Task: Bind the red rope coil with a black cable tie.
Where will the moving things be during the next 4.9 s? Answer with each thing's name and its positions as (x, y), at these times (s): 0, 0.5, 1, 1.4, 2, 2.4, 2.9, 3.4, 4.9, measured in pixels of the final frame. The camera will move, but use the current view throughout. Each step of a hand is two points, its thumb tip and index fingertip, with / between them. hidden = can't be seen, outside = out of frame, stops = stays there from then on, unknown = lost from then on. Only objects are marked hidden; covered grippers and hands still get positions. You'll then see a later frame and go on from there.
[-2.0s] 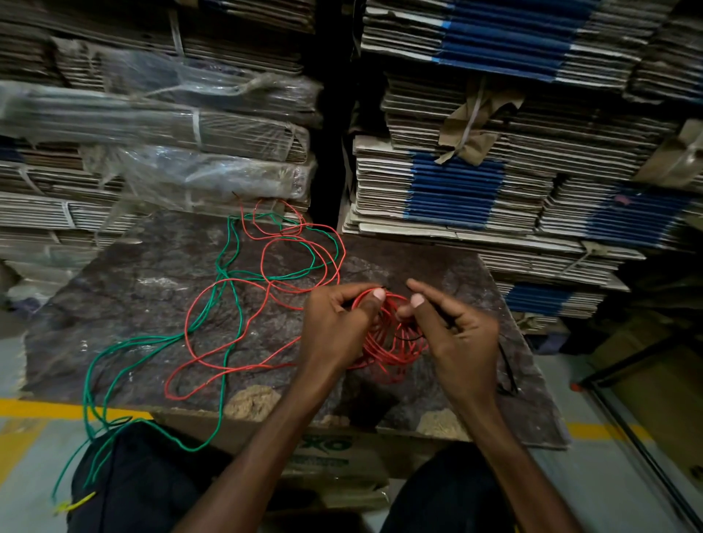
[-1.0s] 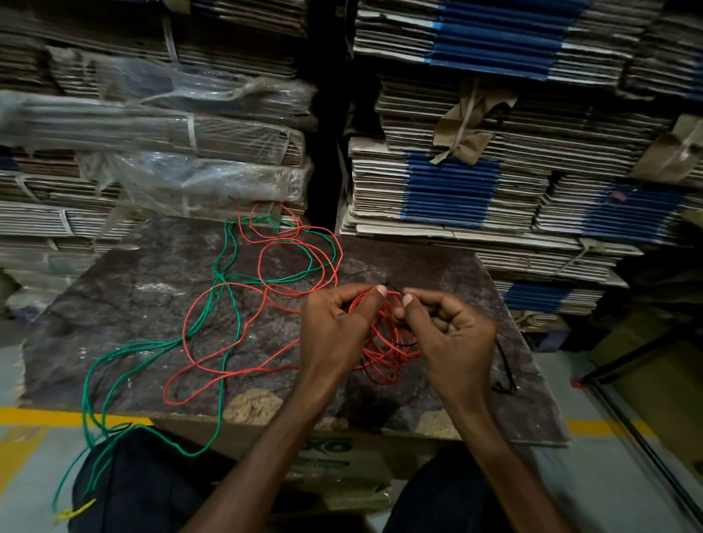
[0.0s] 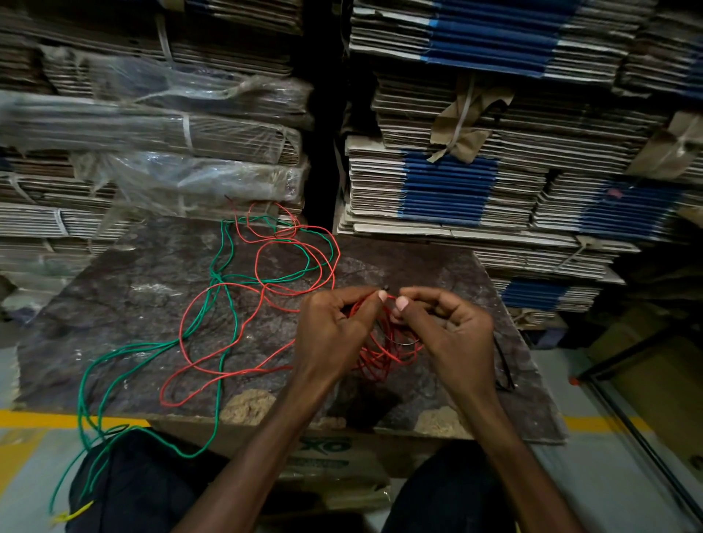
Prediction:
red rope coil: (381, 335) (385, 343) (393, 348) (389, 347) (387, 353) (390, 348) (391, 349) (407, 357) (418, 325)
black cable tie: (391, 295) (392, 299) (404, 298) (400, 296) (417, 273) (420, 266) (423, 263) (429, 263) (441, 230)
left hand: (381, 293)/(388, 288) (386, 302)/(392, 295) (395, 305)/(398, 310) (396, 305)/(396, 313) (391, 307)/(392, 325) (387, 307)/(392, 325) (392, 312)/(386, 338) (401, 328)/(387, 348) (411, 289)/(404, 313)
right hand: (403, 302)/(404, 293) (420, 287)/(416, 295) (405, 288)/(405, 288) (404, 274)/(401, 277) (413, 251)/(413, 245) (399, 288)/(406, 290) (402, 279)/(407, 284) (414, 271)/(419, 275) (424, 268)/(424, 253)

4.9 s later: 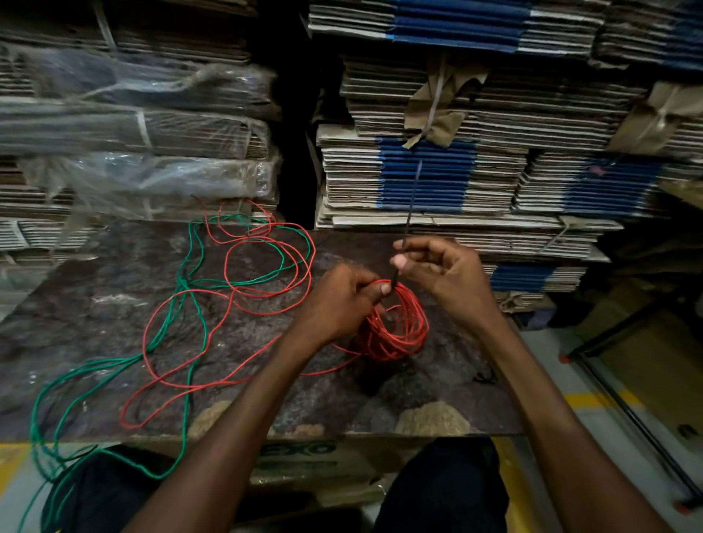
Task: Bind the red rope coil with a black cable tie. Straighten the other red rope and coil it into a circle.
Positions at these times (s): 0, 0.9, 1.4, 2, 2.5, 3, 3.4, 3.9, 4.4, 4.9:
red rope coil: (395, 322) (395, 321) (407, 302) (440, 270) (438, 263) stops
black cable tie: (409, 223) (419, 248) (402, 210) (443, 218) (451, 225) (458, 225) (447, 231) stops
long loose red rope: (232, 296) (232, 296) (232, 296) (232, 296) (232, 296) (232, 296) (232, 296) (267, 341) (289, 326) (259, 315)
green rope: (168, 318) (168, 318) (168, 318) (168, 318) (168, 318) (168, 318) (168, 318) (168, 318) (147, 348) (128, 353)
left hand: (386, 285)/(379, 311) (390, 282)/(380, 291) (394, 267)/(402, 282) (443, 268)/(438, 259) (441, 272)/(431, 243) (401, 269)/(386, 238) (315, 322)/(305, 286) (212, 333)/(211, 320) (212, 327)/(210, 311) (210, 339)/(196, 290)
right hand: (397, 263)/(397, 247) (402, 255)/(409, 260) (425, 278)/(411, 270) (458, 254)/(453, 251) (454, 254)/(450, 252) (452, 251)/(453, 232) (367, 310)/(367, 283) (300, 337)/(288, 327) (348, 295)/(339, 281) (245, 323)/(247, 292)

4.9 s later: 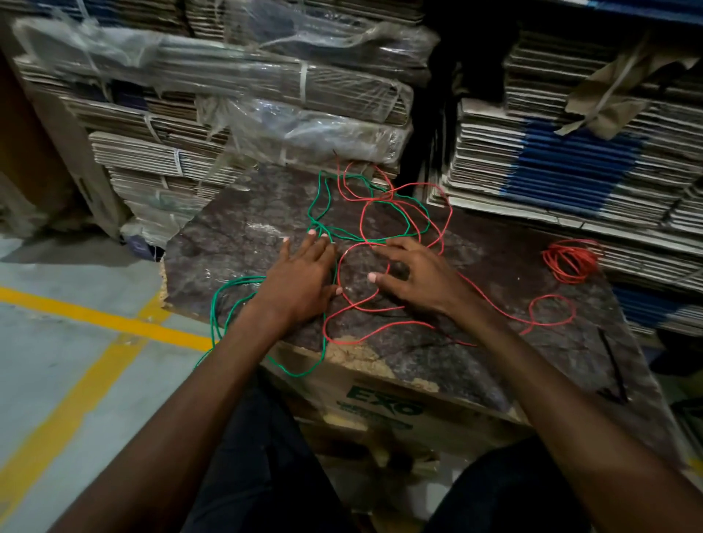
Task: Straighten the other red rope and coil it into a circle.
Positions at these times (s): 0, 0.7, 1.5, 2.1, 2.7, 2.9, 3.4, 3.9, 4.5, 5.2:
long loose red rope: (373, 275) (367, 260) (416, 248) (418, 218) (414, 247) (416, 247) (404, 255) (401, 253) (443, 257) (451, 281)
green rope: (261, 280) (239, 271) (290, 263) stops
left hand: (340, 284)/(333, 238) (323, 248)/(315, 210) (412, 263)/(399, 269) (368, 246)/(358, 247) (383, 232)/(373, 228) (380, 266)/(382, 258) (357, 254)/(364, 246) (363, 231)/(365, 222) (371, 218)/(362, 205) (407, 229)/(401, 210)
right hand: (373, 277)/(376, 250) (384, 251)/(388, 233) (448, 251)/(443, 245) (552, 169)/(546, 173) (467, 228)/(459, 235) (492, 209)/(476, 228) (442, 197)/(449, 178) (447, 171)/(444, 169) (615, 138)/(598, 138) (520, 194)/(520, 210)

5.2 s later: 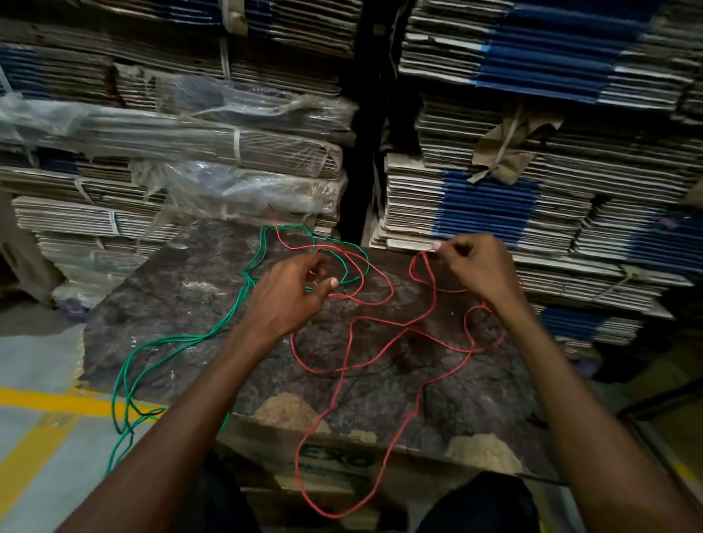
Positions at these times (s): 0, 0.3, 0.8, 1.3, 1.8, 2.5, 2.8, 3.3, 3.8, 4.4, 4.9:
long loose red rope: (390, 323) (380, 321) (381, 322) (387, 315) (387, 322) (384, 332) (376, 328) (359, 333) (364, 332) (375, 319) (359, 316)
left hand: (335, 282)/(330, 263) (346, 283)/(339, 266) (345, 273)/(340, 251) (360, 254)/(355, 215) (387, 258)/(398, 242) (349, 274)/(384, 297) (345, 271)/(366, 278) (330, 202)/(340, 204) (361, 207)/(370, 216) (334, 248)/(329, 260) (319, 312)/(315, 329)
right hand: (436, 241)/(440, 254) (421, 230)/(422, 235) (411, 262)/(416, 267) (413, 249)/(411, 253) (432, 242)/(428, 221) (433, 224)/(428, 225) (419, 229)/(417, 242) (391, 286)/(384, 316) (390, 309)/(400, 328) (424, 305)/(428, 311) (409, 224)/(411, 221)

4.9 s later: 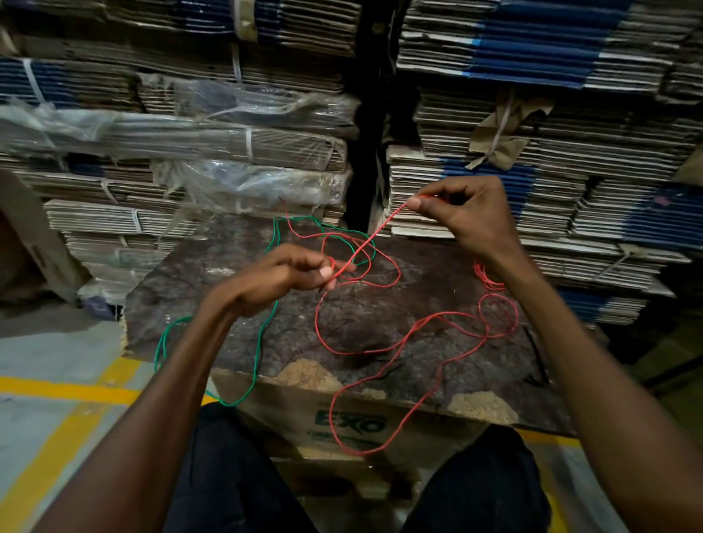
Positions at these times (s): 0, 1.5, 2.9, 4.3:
long loose red rope: (368, 282) (349, 271) (340, 300) (333, 275)
left hand: (333, 279)/(330, 293) (330, 252)/(320, 271) (328, 223)/(325, 243) (312, 235)/(318, 240)
right hand: (409, 201)/(411, 199) (408, 233)/(407, 241) (361, 335)/(358, 351) (378, 299)/(380, 305)

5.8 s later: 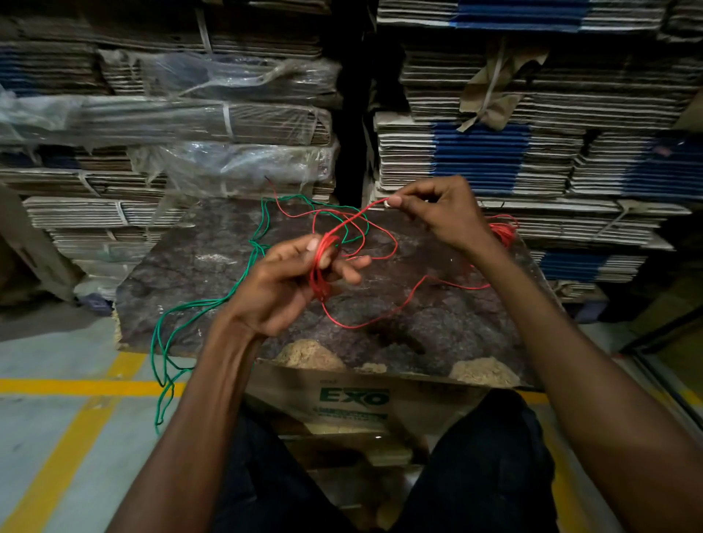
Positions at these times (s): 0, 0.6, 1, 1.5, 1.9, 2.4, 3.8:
long loose red rope: (325, 262) (306, 233) (295, 228) (342, 252) (332, 273) (262, 203) (326, 227)
left hand: (329, 254)/(328, 266) (269, 186)/(277, 194) (289, 183)/(306, 194) (356, 255)/(356, 277) (340, 264)/(340, 278) (251, 170)/(256, 170) (340, 234)/(328, 254)
right hand: (391, 197)/(390, 195) (368, 283)/(364, 288) (377, 303)/(378, 313) (413, 219)/(421, 220) (406, 204)/(401, 203) (414, 283)/(395, 269) (433, 184)/(426, 171)

